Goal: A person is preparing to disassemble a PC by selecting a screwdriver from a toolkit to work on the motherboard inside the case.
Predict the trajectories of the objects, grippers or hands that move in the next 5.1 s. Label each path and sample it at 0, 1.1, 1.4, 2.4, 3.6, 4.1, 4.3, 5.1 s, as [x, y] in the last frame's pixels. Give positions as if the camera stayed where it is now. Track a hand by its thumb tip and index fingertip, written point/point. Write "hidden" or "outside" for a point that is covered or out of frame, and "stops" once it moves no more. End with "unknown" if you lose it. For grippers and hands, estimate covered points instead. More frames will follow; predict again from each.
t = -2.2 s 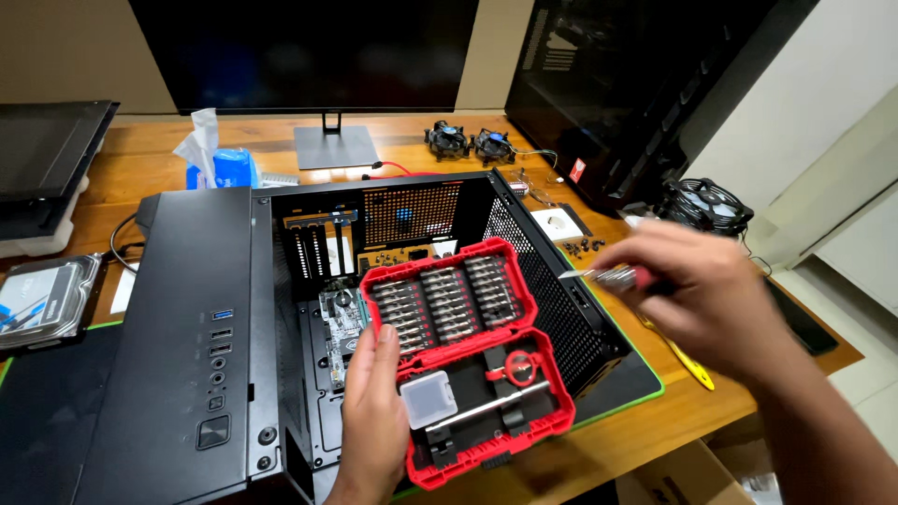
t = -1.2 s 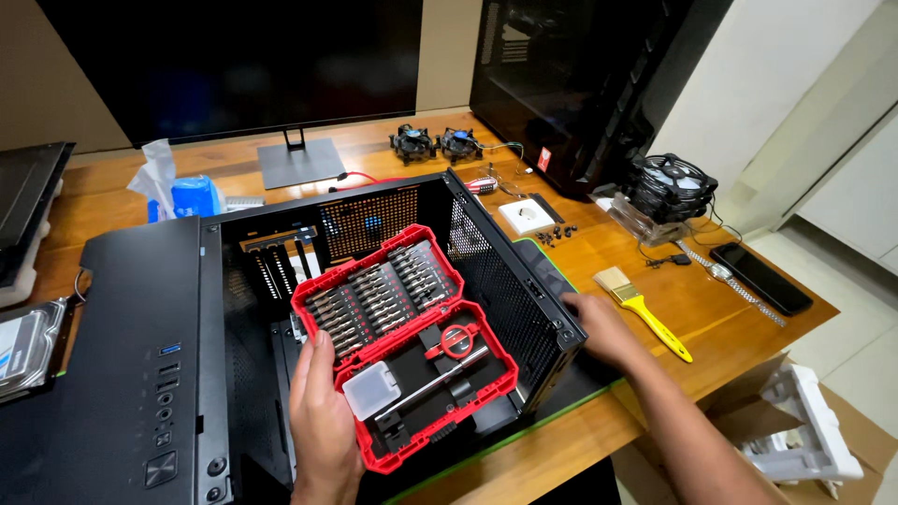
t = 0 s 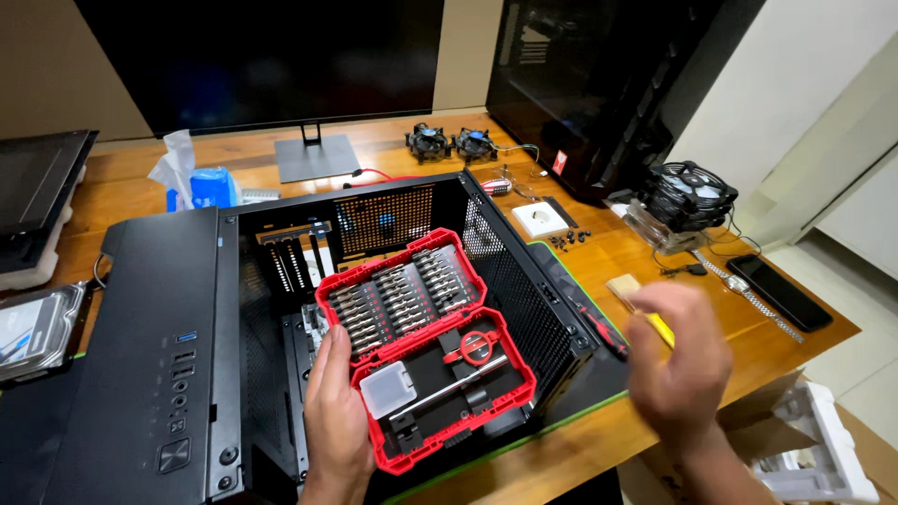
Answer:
red screwdriver bit case: [424, 342] [420, 349] [422, 348] [431, 330] [444, 334] [447, 339] [446, 339] [451, 345]
left hand: [337, 341]/[334, 328] [336, 340]/[331, 328] [326, 340]/[330, 321] [338, 347]/[369, 293] [366, 423]/[394, 323] [384, 435]/[401, 329] [385, 436]/[398, 330] [368, 407]/[412, 333]
right hand: [632, 310]/[623, 297] [506, 406]/[483, 360] [508, 416]/[484, 361] [486, 364]/[492, 248] [454, 366]/[498, 237] [448, 346]/[503, 246] [456, 337]/[500, 241] [449, 341]/[502, 241]

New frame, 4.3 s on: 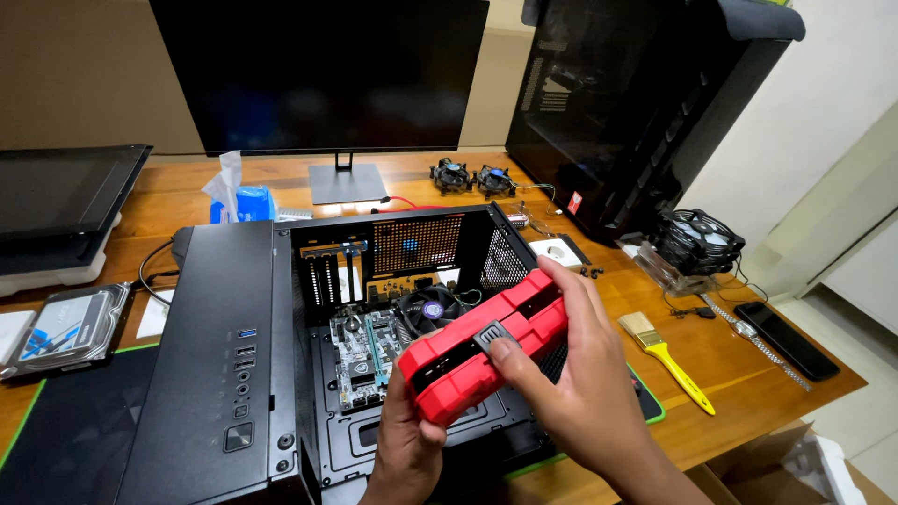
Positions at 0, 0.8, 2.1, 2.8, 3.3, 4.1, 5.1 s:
red screwdriver bit case: [484, 345] [487, 352] [482, 354] [481, 352] [482, 353] [514, 339] [742, 346]
left hand: [427, 429]/[435, 338] [407, 404]/[444, 343] [386, 390]/[434, 339] [473, 408]/[446, 345] [474, 409]/[448, 347] [423, 365]/[416, 294] [456, 380]/[470, 364]
right hand: [498, 341]/[536, 261] [491, 344]/[538, 261] [507, 385]/[502, 278] [513, 363]/[511, 319] [512, 367]/[500, 340] [547, 389]/[571, 282] [737, 376]/[777, 354]

